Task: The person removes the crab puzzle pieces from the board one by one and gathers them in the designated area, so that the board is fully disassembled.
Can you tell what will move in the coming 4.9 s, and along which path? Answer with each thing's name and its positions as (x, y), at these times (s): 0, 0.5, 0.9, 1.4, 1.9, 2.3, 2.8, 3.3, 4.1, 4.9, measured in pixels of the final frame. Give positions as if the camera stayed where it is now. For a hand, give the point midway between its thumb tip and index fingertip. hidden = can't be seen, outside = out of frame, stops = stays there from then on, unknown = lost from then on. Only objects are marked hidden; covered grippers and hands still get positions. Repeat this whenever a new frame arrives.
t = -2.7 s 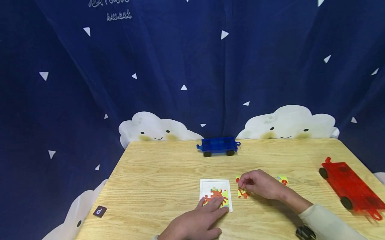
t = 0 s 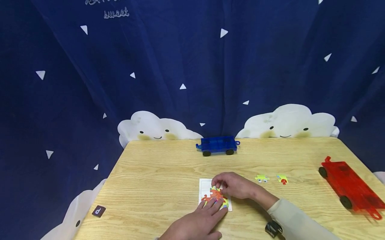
orange crab body puzzle piece: (215, 193) (215, 193) (215, 192) (215, 191) (225, 185) (241, 187) (257, 191) (265, 194) (267, 194) hidden
right hand: (219, 188) (215, 186) (215, 185) (215, 182) (226, 176) (240, 178) (257, 181) (264, 185) (265, 185) (233, 186)

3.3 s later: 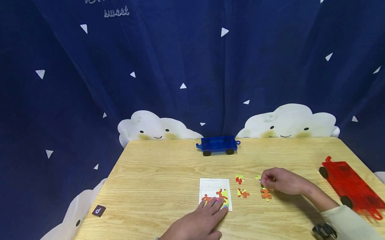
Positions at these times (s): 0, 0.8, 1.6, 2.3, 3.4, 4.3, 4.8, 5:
yellow-green puzzle piece with orange tab: (223, 193) (223, 193) (223, 193) (223, 194) (222, 193) (223, 193) (229, 192) (236, 191)
right hand: (264, 185) (266, 184) (234, 186) (227, 192) (227, 190) (224, 188) (230, 185) (237, 184)

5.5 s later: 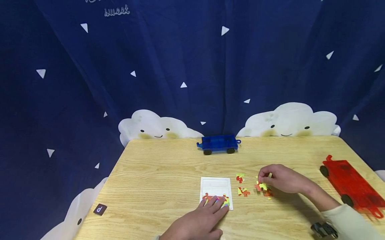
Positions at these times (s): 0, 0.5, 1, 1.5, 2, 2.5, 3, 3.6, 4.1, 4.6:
yellow-green puzzle piece with orange tab: (260, 187) (283, 189) (286, 193) stops
left hand: (228, 219) (228, 219) (228, 218) (227, 219) (228, 218) (229, 219) (231, 228) (231, 229) (230, 227) (229, 226)
right hand: (260, 181) (282, 184) (286, 188) (287, 188) (283, 186) (252, 179) (217, 187) (210, 190) stops

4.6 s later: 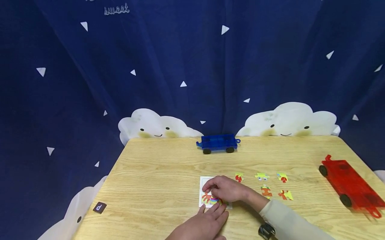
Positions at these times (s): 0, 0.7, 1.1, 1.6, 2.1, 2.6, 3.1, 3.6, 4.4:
crab legs corner puzzle piece: (206, 198) (206, 197) (206, 197) (206, 197) (206, 198) (206, 198) (213, 195) (233, 193) (244, 207)
right hand: (209, 191) (208, 191) (209, 192) (207, 191) (207, 193) (207, 192) (213, 188) (234, 187) (246, 199)

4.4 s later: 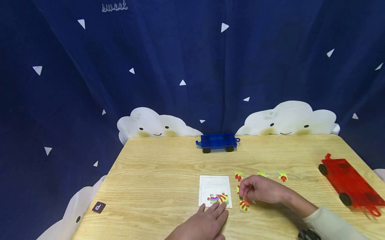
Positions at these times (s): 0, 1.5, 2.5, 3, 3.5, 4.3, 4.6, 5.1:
right hand: (246, 198) (232, 189) (216, 192) (216, 192) (217, 192) (216, 193) (215, 194) (217, 187)

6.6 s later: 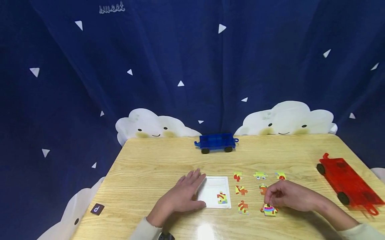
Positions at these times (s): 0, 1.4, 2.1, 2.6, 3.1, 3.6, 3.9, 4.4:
crab legs puzzle piece with blue edge: (222, 198) (222, 198) (222, 198) (222, 198) (222, 198) (223, 198) (239, 192) (276, 200)
right hand: (269, 202) (265, 192) (223, 195) (224, 198) (224, 198) (223, 188) (239, 183) (273, 190)

